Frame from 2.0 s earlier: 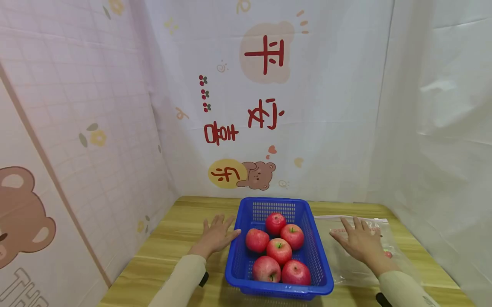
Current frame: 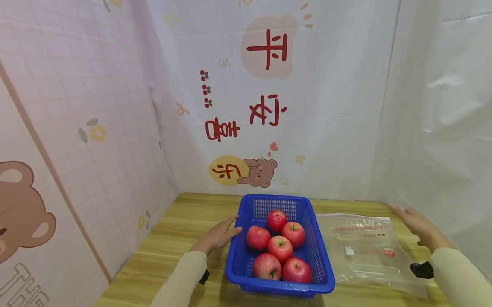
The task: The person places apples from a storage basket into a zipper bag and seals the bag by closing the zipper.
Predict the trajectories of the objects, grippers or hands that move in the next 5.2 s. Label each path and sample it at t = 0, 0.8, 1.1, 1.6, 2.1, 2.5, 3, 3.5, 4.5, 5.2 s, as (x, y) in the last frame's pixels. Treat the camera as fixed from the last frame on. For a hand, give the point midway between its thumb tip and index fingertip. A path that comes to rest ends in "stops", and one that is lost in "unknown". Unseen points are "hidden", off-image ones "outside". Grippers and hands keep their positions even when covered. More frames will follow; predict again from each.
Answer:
clear plastic zipper bag: (367, 250) (367, 250) (360, 248) (352, 247) (350, 244) (349, 237) (351, 212) (354, 197) (355, 194) (347, 203)
right hand: (403, 211) (398, 229) (390, 227) (379, 229) (363, 224) (362, 212) (370, 191) (378, 176) (376, 187) (360, 203)

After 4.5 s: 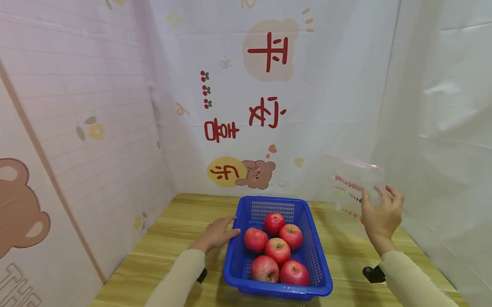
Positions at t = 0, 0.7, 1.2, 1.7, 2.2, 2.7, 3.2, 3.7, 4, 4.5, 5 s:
clear plastic zipper bag: (354, 196) (345, 205) (338, 209) (336, 209) (330, 209) (322, 213) (317, 217) (315, 220) (313, 220) (311, 222) (325, 238)
left hand: (239, 225) (243, 218) (256, 205) (275, 194) (295, 190) (306, 191) (304, 193) (302, 202) (296, 210) (292, 212) (297, 215)
right hand: (373, 190) (358, 206) (347, 213) (342, 215) (335, 219) (328, 224) (321, 228) (319, 233) (318, 234) (318, 222) (311, 216)

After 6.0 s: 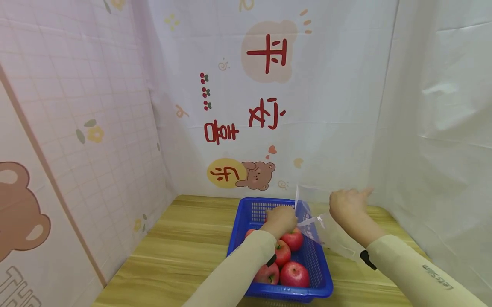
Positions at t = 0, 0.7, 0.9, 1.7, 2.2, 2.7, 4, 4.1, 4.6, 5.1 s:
left hand: (294, 220) (288, 220) (290, 219) (298, 222) (310, 234) (303, 232) (290, 228) (286, 226) (272, 228) (263, 231)
right hand: (341, 205) (344, 206) (334, 210) (328, 238) (330, 239) (332, 238) (333, 234) stops

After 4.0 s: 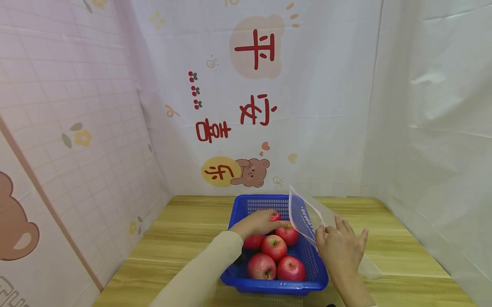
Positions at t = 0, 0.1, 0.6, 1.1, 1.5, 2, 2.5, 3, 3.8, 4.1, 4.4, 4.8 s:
left hand: (283, 224) (280, 223) (266, 225) (256, 229) (254, 236) (253, 246) (259, 252) (264, 257) (267, 266) (267, 271) stops

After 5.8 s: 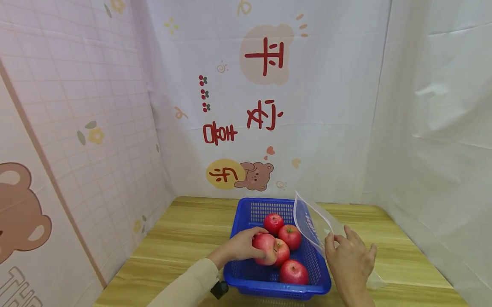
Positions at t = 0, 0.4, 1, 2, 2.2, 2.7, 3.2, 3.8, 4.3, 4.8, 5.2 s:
red apple: (264, 249) (262, 240) (267, 227) (289, 206) (294, 204) (300, 208) (310, 215) (318, 227) hidden hidden hidden
left hand: (269, 247) (266, 238) (271, 225) (291, 200) (297, 198) (305, 203) (317, 214) (315, 214) (307, 209) (291, 200) (284, 197)
right hand: (334, 238) (334, 238) (334, 238) (334, 237) (334, 235) (331, 229) (328, 226) (331, 227) (330, 231) (330, 233) (331, 235)

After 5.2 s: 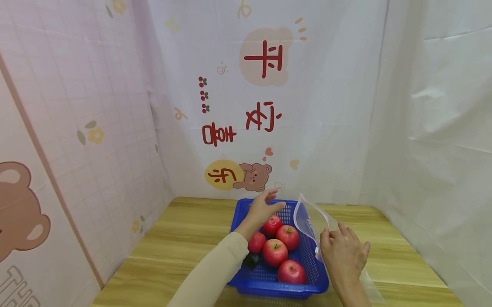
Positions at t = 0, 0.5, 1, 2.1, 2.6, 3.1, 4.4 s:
left hand: (282, 197) (275, 197) (273, 203) (277, 208) (276, 211) (276, 213) (276, 225)

